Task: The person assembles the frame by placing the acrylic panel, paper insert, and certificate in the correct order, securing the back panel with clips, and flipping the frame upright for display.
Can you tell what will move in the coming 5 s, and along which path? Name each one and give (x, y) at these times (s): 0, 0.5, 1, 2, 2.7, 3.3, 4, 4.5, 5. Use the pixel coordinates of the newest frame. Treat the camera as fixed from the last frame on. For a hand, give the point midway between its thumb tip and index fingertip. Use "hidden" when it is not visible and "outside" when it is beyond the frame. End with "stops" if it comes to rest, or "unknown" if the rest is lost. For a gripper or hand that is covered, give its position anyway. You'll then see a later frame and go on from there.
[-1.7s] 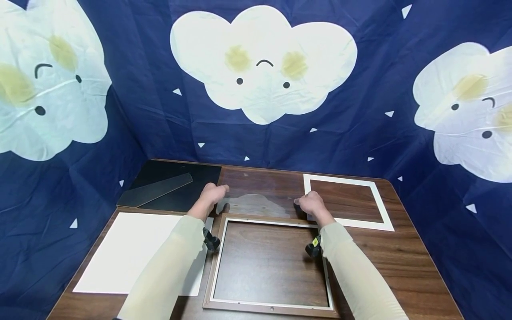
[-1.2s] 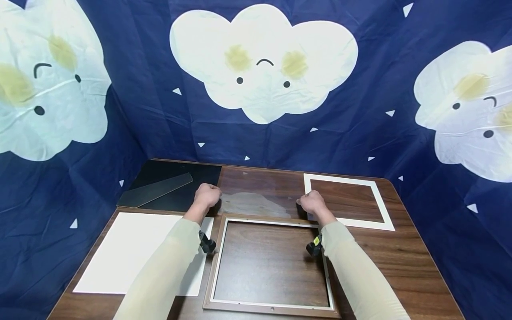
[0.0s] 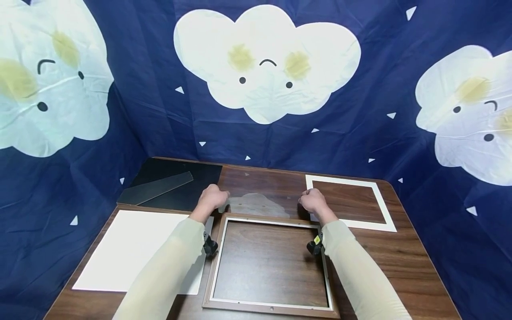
right hand: (295, 200) (297, 202) (296, 201) (294, 203) (295, 197) (296, 195) (298, 194) (301, 194) (309, 201)

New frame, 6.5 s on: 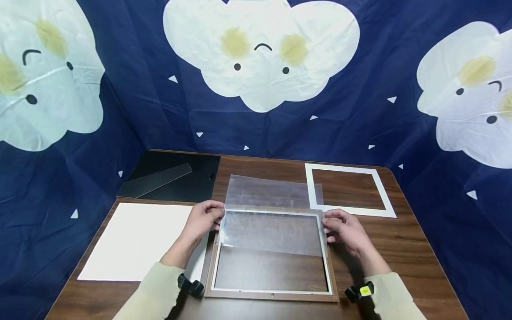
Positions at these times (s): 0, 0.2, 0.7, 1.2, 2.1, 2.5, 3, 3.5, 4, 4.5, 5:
clear acrylic panel: (274, 214) (273, 220) (271, 229) (272, 234) (271, 249) stops
left hand: (216, 210) (215, 217) (214, 225) (214, 226) (211, 238) (212, 241) stops
right hand: (318, 219) (318, 224) (317, 230) (317, 235) (318, 246) stops

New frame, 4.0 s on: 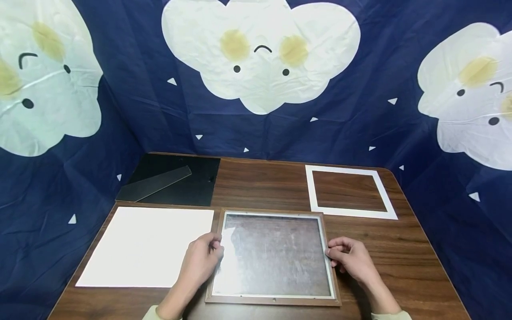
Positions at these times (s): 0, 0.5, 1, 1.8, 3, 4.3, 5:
left hand: (213, 244) (214, 244) (215, 245) (209, 238) (245, 212) (279, 197) (294, 199)
right hand: (321, 250) (320, 251) (319, 251) (320, 247) (333, 235) (359, 219) (372, 214)

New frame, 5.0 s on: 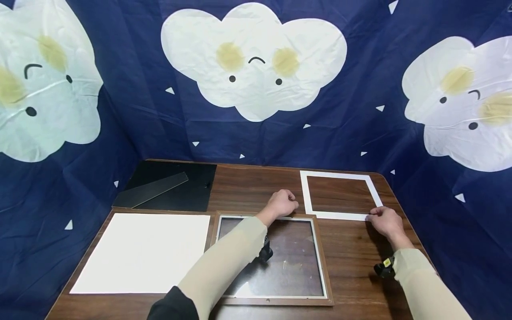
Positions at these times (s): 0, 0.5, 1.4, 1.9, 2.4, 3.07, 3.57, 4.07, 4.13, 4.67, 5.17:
left hand: (289, 202) (296, 203) (302, 205) (303, 204) (300, 202) (297, 201) (298, 201) (298, 201) (298, 201) (297, 198) (295, 196)
right hand: (365, 216) (370, 215) (375, 212) (375, 213) (379, 216) (378, 217) (376, 218) (377, 218) (377, 218) (379, 212) (379, 209)

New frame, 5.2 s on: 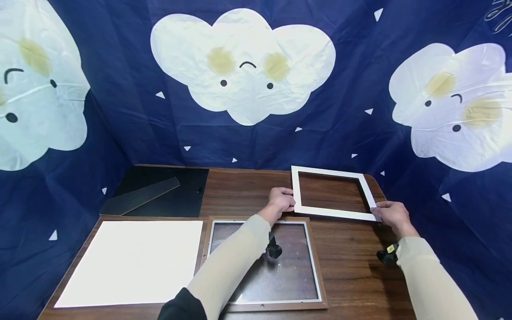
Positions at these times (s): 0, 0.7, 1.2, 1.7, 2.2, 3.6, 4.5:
white paper mat border: (332, 193) (325, 194) (319, 194) (313, 195) (305, 199) (279, 210) (266, 223)
left hand: (288, 199) (279, 199) (273, 200) (263, 202) (254, 203) (222, 214) (206, 227)
right hand: (370, 210) (361, 211) (355, 211) (350, 209) (343, 211) (322, 221) (311, 230)

